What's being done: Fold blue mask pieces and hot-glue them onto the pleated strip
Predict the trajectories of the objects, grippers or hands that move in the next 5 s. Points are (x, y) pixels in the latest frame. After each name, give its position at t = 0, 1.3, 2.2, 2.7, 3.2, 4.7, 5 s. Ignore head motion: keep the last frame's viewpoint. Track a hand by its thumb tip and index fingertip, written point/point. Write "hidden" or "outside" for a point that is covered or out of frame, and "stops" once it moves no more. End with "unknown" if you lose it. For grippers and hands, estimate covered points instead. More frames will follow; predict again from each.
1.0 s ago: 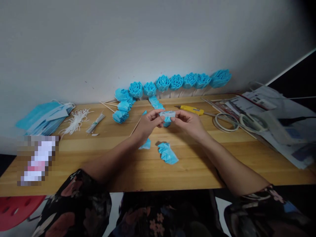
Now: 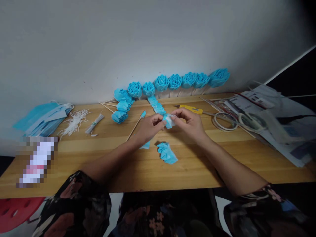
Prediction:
left hand: (168, 123)/(164, 125) (165, 118)/(165, 122) (164, 119)/(165, 122) (164, 116)/(163, 120) (164, 115)/(162, 120) (167, 116)/(163, 123) (166, 117)/(165, 122)
right hand: (170, 117)/(170, 117) (168, 119)/(169, 107) (170, 120)/(166, 120) (170, 120)/(164, 120) (168, 120)/(167, 114) (169, 117)/(168, 118) (171, 117)/(169, 118)

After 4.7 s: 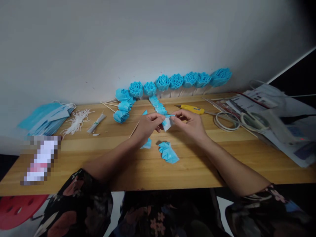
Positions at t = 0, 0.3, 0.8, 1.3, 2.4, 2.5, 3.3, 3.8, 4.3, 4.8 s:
left hand: (168, 116)/(165, 122) (168, 117)/(166, 121) (166, 116)/(165, 120) (167, 116)/(165, 120) (167, 117)/(165, 119) (168, 117)/(165, 120) (170, 119)/(166, 124) (171, 121)/(164, 124) (171, 124)/(164, 125) (169, 122)/(163, 123)
right hand: (170, 117)/(170, 118) (172, 117)/(170, 118) (169, 117)/(169, 115) (172, 117)/(171, 118) (171, 116)/(171, 123) (169, 119)/(171, 126) (168, 119)/(171, 122) (168, 120)/(170, 125) stops

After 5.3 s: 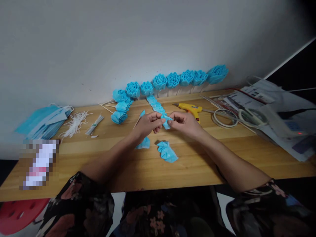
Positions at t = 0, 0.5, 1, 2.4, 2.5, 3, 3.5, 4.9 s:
small blue mask piece: (166, 122) (163, 116) (164, 116) (161, 115) (161, 115) (163, 116) (163, 117) (150, 104)
left hand: (167, 121)/(162, 122) (161, 113)/(157, 117) (162, 113)/(157, 117) (162, 114)/(157, 118) (162, 114)/(157, 118) (165, 116)/(161, 119) (164, 119)/(161, 121) (153, 105)/(147, 109)
right hand: (167, 122)/(170, 125) (173, 109)/(167, 109) (167, 117)/(166, 110) (169, 117)/(163, 117) (169, 117)/(163, 117) (166, 117)/(169, 115) (167, 116)/(167, 113) (192, 115)/(191, 112)

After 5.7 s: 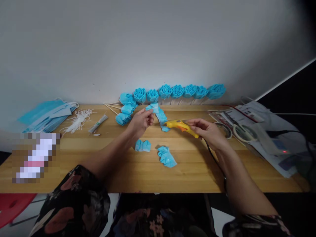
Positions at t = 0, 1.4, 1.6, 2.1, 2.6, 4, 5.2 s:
small blue mask piece: (153, 109) (157, 112) (159, 113) (160, 114) (161, 114) (165, 120) (163, 120)
yellow hot glue gun: (184, 127) (195, 117) (191, 118) (191, 117) (191, 118) (190, 126) (183, 123)
left hand: (155, 109)/(150, 112) (160, 112)/(153, 116) (161, 114)/(155, 118) (161, 114)/(155, 119) (161, 115)/(156, 119) (166, 120)/(160, 122) (166, 121)/(161, 125)
right hand: (189, 127)/(188, 123) (189, 128)/(186, 122) (186, 128)/(184, 125) (186, 127)/(186, 125) (188, 127)/(187, 126) (195, 119)/(193, 121) (172, 121)/(169, 123)

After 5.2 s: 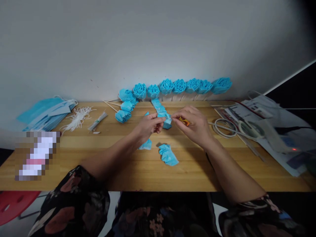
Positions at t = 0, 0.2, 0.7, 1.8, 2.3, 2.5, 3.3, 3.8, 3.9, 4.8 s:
small blue mask piece: (164, 117) (165, 117) (165, 116) (163, 115) (162, 116) (162, 117) (174, 118) (171, 118) (169, 118) (171, 120)
left hand: (168, 118)/(162, 122) (169, 118)/(162, 122) (169, 118)/(164, 122) (163, 115)/(163, 121) (164, 118)/(162, 121) (164, 120)/(162, 122) (172, 122)/(167, 127) (171, 125)/(165, 126) (169, 123)/(163, 125) (170, 126)/(164, 128)
right hand: (173, 118)/(171, 120) (173, 119)/(170, 121) (173, 119)/(169, 121) (174, 120)/(166, 119) (172, 122)/(164, 121) (176, 119)/(171, 117) (176, 118)/(172, 109) (173, 119)/(169, 110) (175, 119)/(169, 109) (171, 124)/(166, 112)

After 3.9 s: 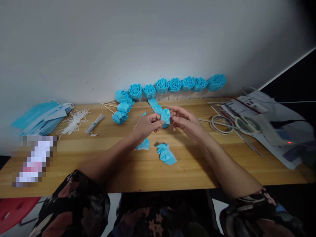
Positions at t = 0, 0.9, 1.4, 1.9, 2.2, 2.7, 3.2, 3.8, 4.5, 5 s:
small blue mask piece: (165, 117) (168, 119) (168, 121) (169, 123) (170, 123) (168, 120) (170, 119) (169, 118) (166, 118) (155, 102)
yellow hot glue gun: (180, 120) (180, 120) (180, 120) (180, 120) (180, 120) (180, 120) (180, 120) (180, 120) (180, 120) (187, 119)
left hand: (165, 122)/(160, 125) (167, 125)/(161, 127) (166, 127)/(161, 128) (166, 128)/(162, 130) (166, 127)/(162, 127) (164, 123)/(160, 124) (168, 124)/(162, 125) (166, 123)/(162, 124) (164, 122)/(159, 123) (156, 107)/(150, 110)
right hand: (171, 118)/(165, 108) (168, 123)/(162, 112) (170, 123)/(162, 113) (169, 122)/(164, 111) (170, 122)/(164, 112) (174, 116)/(166, 108) (168, 122)/(163, 111) (167, 121)/(163, 109) (177, 111)/(172, 105) (184, 124)/(192, 127)

